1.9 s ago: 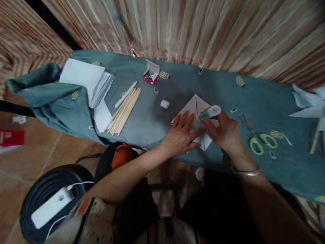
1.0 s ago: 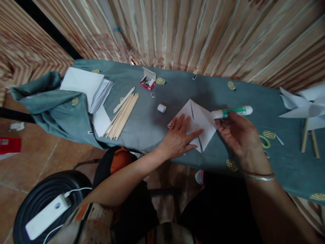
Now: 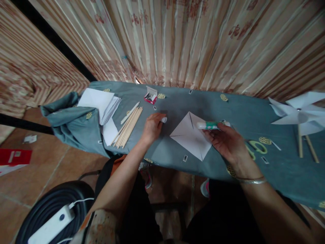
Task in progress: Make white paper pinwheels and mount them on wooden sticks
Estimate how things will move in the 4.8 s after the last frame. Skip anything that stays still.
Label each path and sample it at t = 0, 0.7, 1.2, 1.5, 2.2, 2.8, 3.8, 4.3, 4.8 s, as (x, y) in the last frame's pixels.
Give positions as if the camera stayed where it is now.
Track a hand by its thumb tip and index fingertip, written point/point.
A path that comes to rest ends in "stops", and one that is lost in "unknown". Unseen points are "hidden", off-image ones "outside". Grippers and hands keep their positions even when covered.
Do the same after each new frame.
green and white glue stick: (213, 125) (202, 130) (200, 132) (197, 134) (160, 124) stops
small white glue stick cap: (164, 119) (182, 132) (184, 133) (184, 134) (152, 127) stops
left hand: (161, 122)/(167, 116) (184, 138)/(186, 128) (185, 137)/(185, 129) (186, 139)/(186, 131) (156, 127)/(156, 124) (193, 154)/(194, 148) (192, 148)/(194, 145) stops
right hand: (216, 125)/(217, 125) (206, 130)/(205, 127) (203, 132)/(203, 129) (201, 134)/(200, 130) (210, 140)/(204, 137) (207, 143)/(200, 139) (198, 142)/(198, 145) stops

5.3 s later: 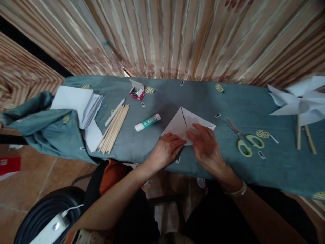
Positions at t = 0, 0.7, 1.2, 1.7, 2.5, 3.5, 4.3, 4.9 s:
white pinwheel paper: (187, 130) (186, 130) (185, 133) (183, 135) (186, 139) stops
left hand: (184, 146)/(187, 144) (184, 147)/(186, 144) (171, 139)/(176, 137) (185, 156)/(185, 154) (185, 164)/(191, 159) stops
right hand: (194, 140)/(184, 133) (197, 140)/(185, 130) (208, 139)/(206, 131) (209, 151)/(197, 145) (192, 147)/(191, 149) (190, 146)/(189, 145) (191, 146)/(186, 144) (193, 150)/(180, 143)

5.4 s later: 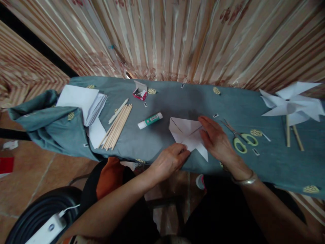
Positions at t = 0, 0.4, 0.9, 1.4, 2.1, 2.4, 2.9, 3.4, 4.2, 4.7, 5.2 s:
left hand: (186, 158)/(190, 155) (171, 142)/(175, 142) (188, 160)/(188, 155) (185, 164)/(187, 162) (187, 166)/(193, 161) (186, 165)/(191, 160) (187, 164)/(191, 160) (186, 164)/(191, 159) (187, 164)/(191, 159) (187, 165)/(190, 160) (185, 163)/(189, 159)
right hand: (201, 131)/(195, 119) (204, 135)/(204, 127) (207, 147)/(198, 143) (204, 157)/(202, 156) (195, 149)/(196, 153) (195, 149)/(196, 153) (194, 147)/(196, 152) (194, 148)/(195, 150) (194, 151)/(187, 145) (194, 151)/(183, 145) (211, 137)/(204, 124)

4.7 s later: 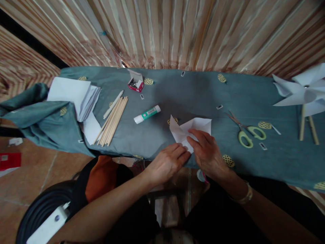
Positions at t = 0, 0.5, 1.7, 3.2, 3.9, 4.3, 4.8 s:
white pinwheel paper: (188, 134) (192, 135) (191, 136) stops
left hand: (187, 160)/(190, 155) (185, 158)/(189, 154) (190, 157)/(189, 154) (189, 160)/(194, 154) (190, 164)/(200, 157) stops
right hand: (194, 145)/(182, 139) (213, 131)/(206, 117) (221, 142)/(205, 135) (201, 145)/(198, 145) (196, 144)/(197, 139) (196, 144)/(197, 142) (196, 144)/(195, 142)

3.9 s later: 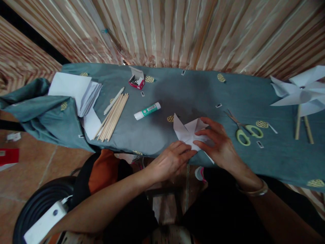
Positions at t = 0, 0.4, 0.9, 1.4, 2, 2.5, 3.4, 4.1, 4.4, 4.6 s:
right hand: (195, 141)/(196, 136) (195, 141)/(195, 139) (194, 141)/(194, 139) (197, 140)/(190, 140) (202, 144)/(189, 139) (202, 143)/(190, 139) (203, 142)/(190, 137) (204, 142)/(191, 135) (198, 142)/(184, 136) (203, 143)/(188, 136)

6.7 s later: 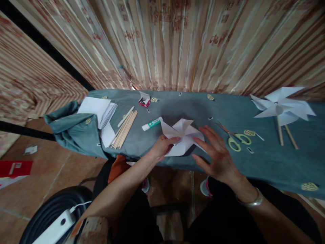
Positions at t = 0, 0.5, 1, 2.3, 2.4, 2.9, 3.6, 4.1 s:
white pinwheel paper: (182, 136) (188, 134) (189, 129) (110, 100) (109, 100) (94, 109) (98, 111) (99, 110)
left hand: (183, 138)/(181, 135) (191, 138)/(188, 133) (191, 132)/(185, 127) (112, 103)/(101, 97) (109, 104)/(97, 98) (96, 112)/(90, 108) (100, 112)/(94, 109) (101, 113)/(95, 109)
right hand: (194, 154)/(192, 139) (194, 137)/(195, 124) (193, 135)/(197, 122) (185, 135)/(181, 135) (178, 131)/(174, 132) (142, 99)/(140, 103) (140, 103)/(140, 104) (141, 103)/(140, 104)

